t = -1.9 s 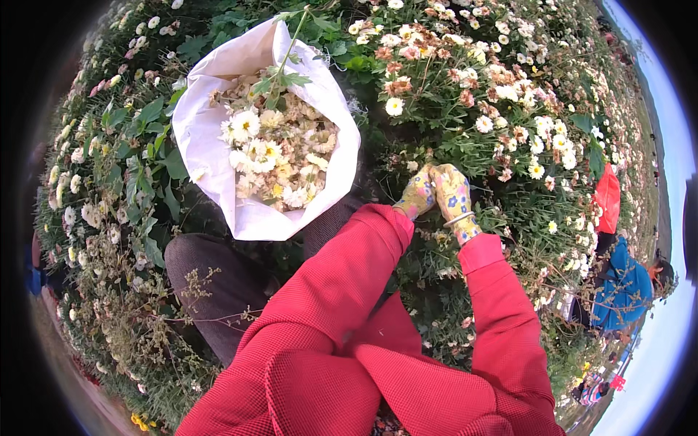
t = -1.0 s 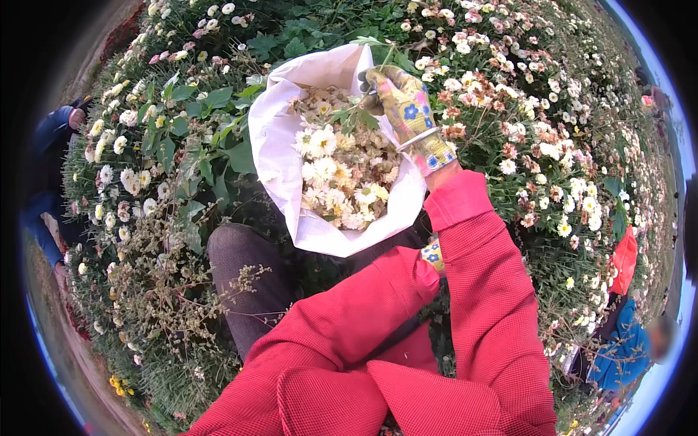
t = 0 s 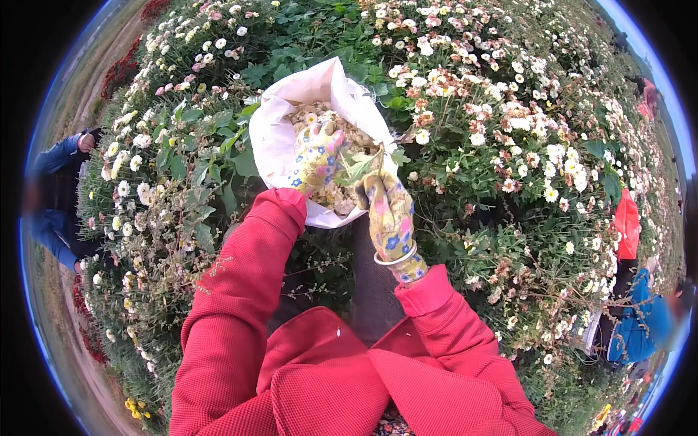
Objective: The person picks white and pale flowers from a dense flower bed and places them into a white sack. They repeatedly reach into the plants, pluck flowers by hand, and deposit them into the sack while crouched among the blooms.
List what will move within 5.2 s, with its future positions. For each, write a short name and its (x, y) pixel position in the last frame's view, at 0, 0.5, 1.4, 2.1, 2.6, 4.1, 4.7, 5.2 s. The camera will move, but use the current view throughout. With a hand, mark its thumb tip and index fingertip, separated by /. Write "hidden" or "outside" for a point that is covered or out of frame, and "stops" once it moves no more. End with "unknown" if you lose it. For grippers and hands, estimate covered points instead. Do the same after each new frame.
green stem with lobed leaves: (371, 161) (448, 268) (455, 228) hidden hidden hidden hidden hidden
handful of white flower heads: hidden hidden hidden (494, 150) (481, 193) (387, 137) hidden hidden
handful of white and pink flower heads: hidden hidden (455, 129) (455, 129) (455, 129) (455, 129) (443, 190) (476, 217)
left hand: (331, 159)/(341, 135) (305, 156)/(301, 118) (469, 177)/(482, 142) (467, 204)/(477, 167) (460, 215)/(468, 182) (457, 217)/(475, 198) (464, 220)/(474, 206) (470, 244)/(473, 235)
right hand: (375, 179)/(369, 181) (457, 241)/(462, 219) (480, 227)/(476, 217) (483, 162)/(483, 150) (474, 194)/(476, 183) (388, 138)/(391, 112) (456, 198)/(435, 190) (466, 222)/(466, 221)

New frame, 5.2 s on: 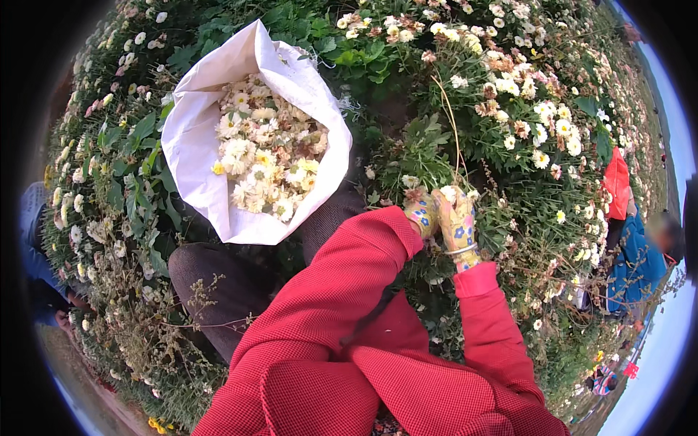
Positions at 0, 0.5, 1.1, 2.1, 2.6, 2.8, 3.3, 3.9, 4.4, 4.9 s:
handful of white and pink flower heads: (450, 196) (201, 268) hidden hidden hidden hidden hidden hidden hidden hidden
left hand: (446, 210)/(448, 198) (449, 214)/(450, 203) (456, 209)/(458, 195) (298, 250)/(301, 242) (271, 247)/(270, 247) (272, 238)/(268, 238) (258, 217)/(253, 217) (209, 183)/(199, 168) (437, 155)/(433, 142) (431, 181)/(428, 187)
right hand: (438, 197)/(439, 193) (224, 259)/(188, 212) (423, 172)/(421, 169) (273, 216)/(262, 202) (302, 246)/(296, 240) (297, 247)/(291, 238) (291, 256)/(277, 242) (467, 195)/(489, 179) (459, 167)/(457, 160) (470, 132)/(471, 109)

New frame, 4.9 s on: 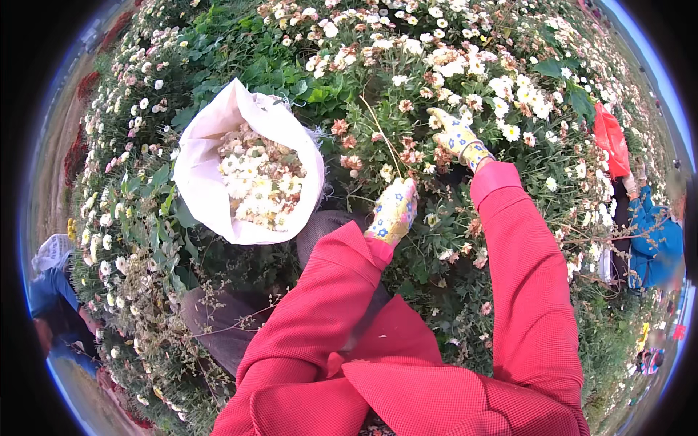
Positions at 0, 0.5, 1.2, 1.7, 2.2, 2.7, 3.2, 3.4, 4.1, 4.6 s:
thin green stalk with narrow leaves: hidden hidden hidden hidden hidden hidden (363, 185) (367, 211) (417, 251) (417, 251)
left hand: (410, 185)/(410, 192) (428, 196)/(429, 192) (449, 220)/(447, 219) (451, 224)/(447, 221) (430, 238)/(430, 235) (379, 313)/(386, 298) (343, 228)/(346, 221) (332, 226)/(337, 215) (404, 110)/(413, 90) (450, 168)/(439, 137)
right hand: (434, 132)/(431, 112) (313, 148)/(304, 130) (361, 189)/(358, 184) (296, 121)/(292, 114) (405, 177)/(400, 166) (421, 218)/(406, 201) (389, 209)/(390, 173) (373, 224)/(366, 205) (420, 163)/(415, 144) (461, 118)/(461, 91)

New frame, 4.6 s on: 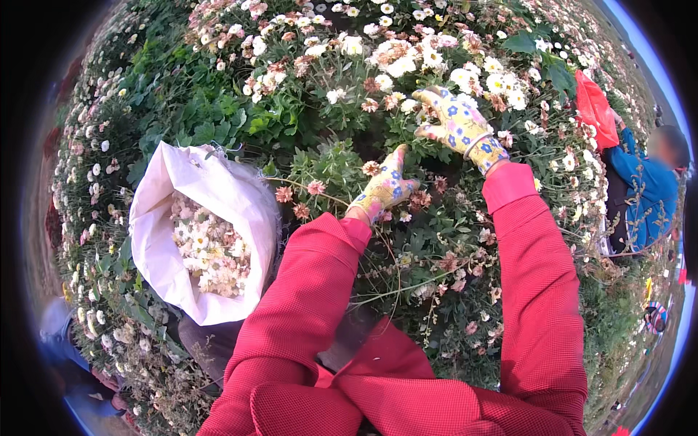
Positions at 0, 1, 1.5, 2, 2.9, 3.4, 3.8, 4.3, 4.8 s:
handful of white daisy blooms: hidden (405, 157) (405, 157) (422, 195) (403, 185) (213, 237) hidden hidden hidden
left hand: (418, 184)/(402, 147) (415, 200)/(415, 171) (408, 214)/(431, 191) (410, 206)/(409, 206) (413, 210)/(420, 202) (409, 202)/(412, 202) (404, 212)/(424, 179) (422, 218)/(432, 199) (429, 211)/(436, 192)
right hand: (422, 127)/(419, 93) (412, 204)/(417, 197) (442, 163)/(431, 129) (385, 204)/(389, 192) (383, 198)/(381, 192) (244, 247)/(229, 226) (428, 219)/(425, 208) (480, 135)/(489, 118) (501, 114)/(502, 106)

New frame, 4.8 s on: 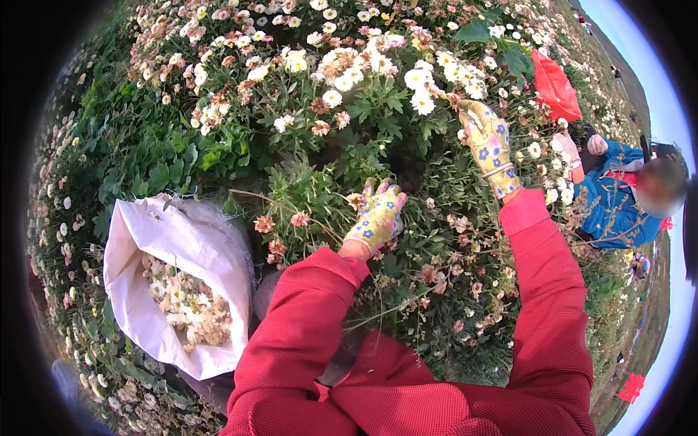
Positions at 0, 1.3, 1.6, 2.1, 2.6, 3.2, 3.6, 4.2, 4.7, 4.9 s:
long leafy flower stem: hidden hidden hidden hidden (397, 168) (351, 208) (259, 243) (282, 235) (308, 283) (314, 269)
cluster of white blooms: (421, 89) (411, 148) (407, 166) (409, 179) (398, 176) (293, 284) (183, 313) hidden hidden hidden
left hand: (397, 222)/(402, 201) (401, 159)/(373, 123) (402, 172)/(384, 140) (416, 181)/(401, 150) (398, 173)/(389, 166) (276, 286)/(260, 264) (170, 307)/(166, 289) (169, 276)/(162, 266) (169, 253)/(153, 235) (167, 267)/(151, 243)
right hand: (461, 115)/(461, 106) (412, 152)/(396, 123) (413, 170)/(412, 147) (416, 184)/(409, 158) (402, 177)/(402, 169) (290, 281)/(282, 265) (194, 315)/(177, 287) (201, 293)/(198, 283) (203, 318)/(208, 308) (213, 301)/(214, 286)

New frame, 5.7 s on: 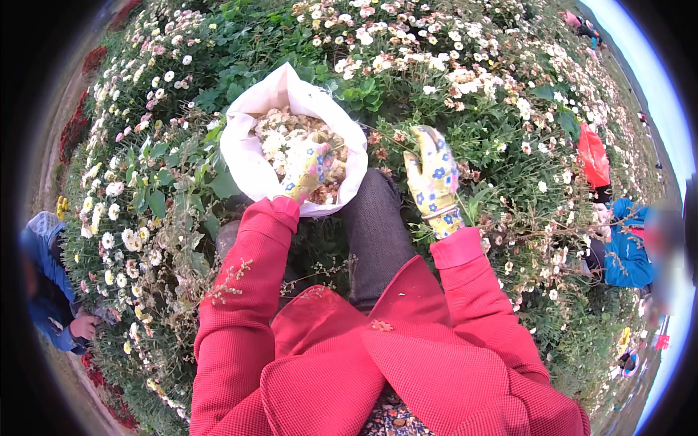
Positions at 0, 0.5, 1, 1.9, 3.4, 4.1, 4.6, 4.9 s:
white woven sack: (293, 142) (293, 142) (293, 142) (293, 142) (295, 150) (288, 156) (298, 158) (291, 182)
long leafy flower stem: (471, 207) (452, 210) (452, 210) (452, 210) hidden hidden hidden hidden
dry branching weed: (218, 283) hidden hidden hidden (170, 349) (295, 414) hidden hidden
left hand: (321, 146)/(320, 140) (317, 161)/(314, 143) (363, 172)/(367, 142) (396, 192)/(409, 177) (188, 332)/(163, 324) (305, 361)/(296, 348) (248, 246)/(240, 230) (258, 260)/(258, 250)
right hand: (406, 156)/(412, 129) (347, 191)/(347, 187) (498, 163)/(496, 160) (535, 193)/(536, 187) (349, 185)/(346, 176) (348, 196)/(346, 188) (342, 155)/(356, 136) (356, 159)/(361, 151)

